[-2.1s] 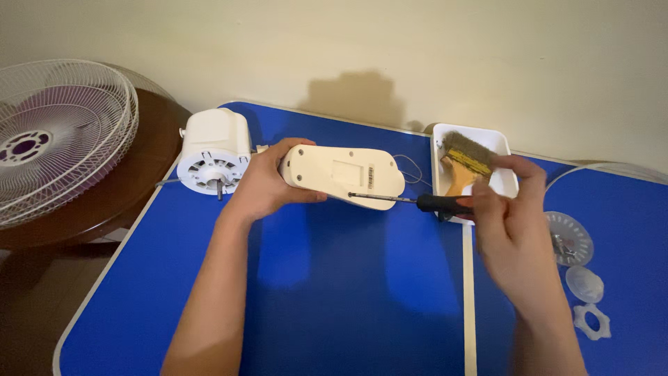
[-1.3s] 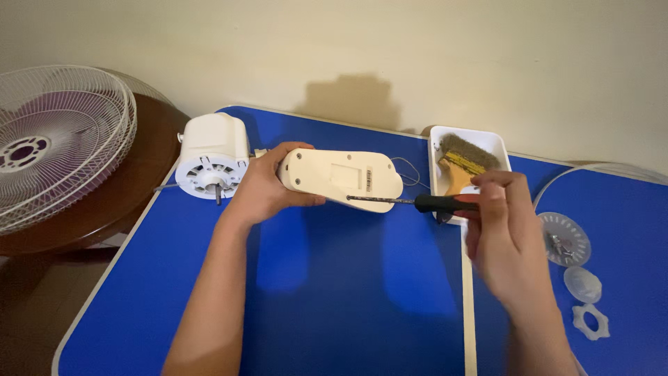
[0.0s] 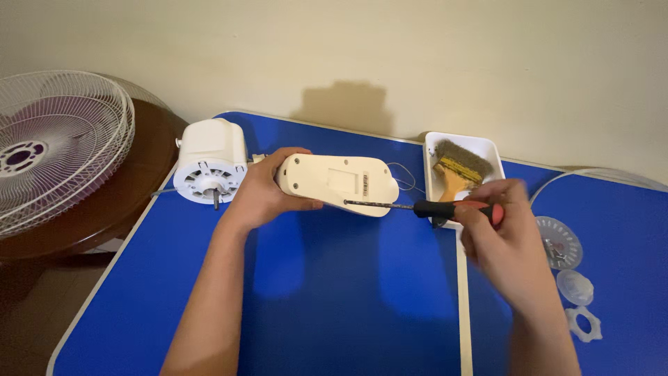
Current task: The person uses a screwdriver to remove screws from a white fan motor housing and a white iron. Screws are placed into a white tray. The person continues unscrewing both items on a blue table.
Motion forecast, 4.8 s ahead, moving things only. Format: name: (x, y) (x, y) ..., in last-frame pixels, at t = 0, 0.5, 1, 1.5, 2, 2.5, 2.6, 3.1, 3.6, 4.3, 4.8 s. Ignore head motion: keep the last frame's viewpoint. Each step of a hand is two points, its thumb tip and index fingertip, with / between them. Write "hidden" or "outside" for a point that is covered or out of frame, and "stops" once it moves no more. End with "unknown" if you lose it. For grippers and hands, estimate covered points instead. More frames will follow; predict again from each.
black and red screwdriver: (424, 209) (423, 207) (424, 212) (425, 218) (425, 228) (448, 240) (436, 255) (374, 246) (366, 232) stops
right hand: (467, 208)/(476, 198) (459, 203)/(463, 190) (478, 204)/(471, 192) (458, 213)/(474, 181) (449, 219)/(442, 207) (462, 235)/(452, 226) (450, 257)/(441, 238) (388, 259)/(377, 233) (350, 206)/(353, 200) (348, 204)/(353, 196) (366, 196)/(369, 191)

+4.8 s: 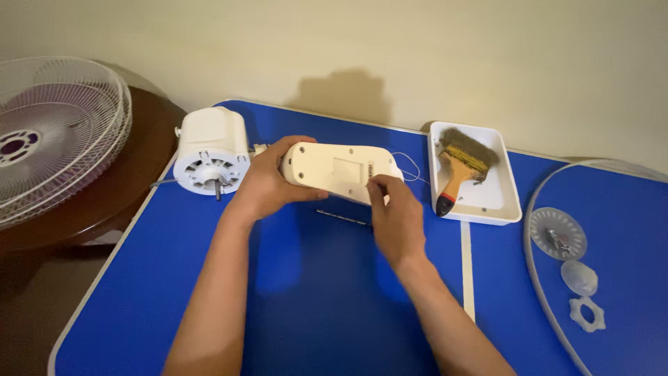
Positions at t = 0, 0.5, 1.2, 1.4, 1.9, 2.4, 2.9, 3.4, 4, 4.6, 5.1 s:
black and red screwdriver: (365, 223) (365, 223) (377, 224) (378, 225) (426, 214) (399, 189) (398, 191) (385, 189) (374, 197) (379, 186) (368, 201)
right hand: (372, 187)/(375, 182) (449, 132)/(449, 132) (400, 245)/(407, 230) (394, 246)/(406, 233) (468, 219)/(462, 212) (440, 186)/(435, 183) (432, 193)/(432, 181) (434, 173)/(433, 176) (403, 207)/(416, 193) (426, 165)/(428, 137) (400, 205)/(418, 147)

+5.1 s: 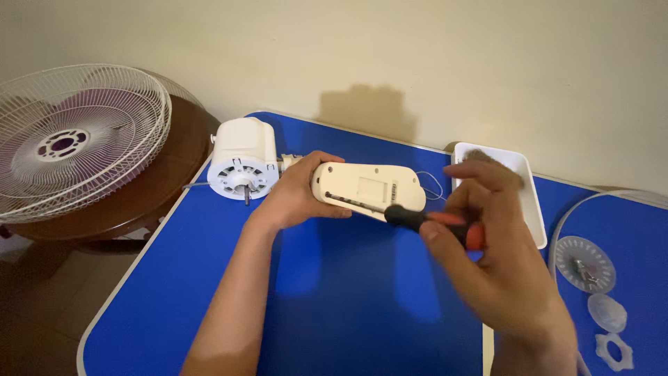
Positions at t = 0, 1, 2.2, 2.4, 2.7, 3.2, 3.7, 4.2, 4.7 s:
black and red screwdriver: (399, 215) (398, 207) (410, 205) (409, 206) (407, 211) (408, 205) (410, 208) stops
right hand: (427, 222)/(447, 166) (419, 219)/(449, 162) (462, 198)/(466, 171) (466, 203)/(470, 174) (452, 211)/(482, 169) (462, 200)/(461, 166) (464, 204)/(477, 156) (454, 220)/(466, 173) (449, 217)/(460, 171)

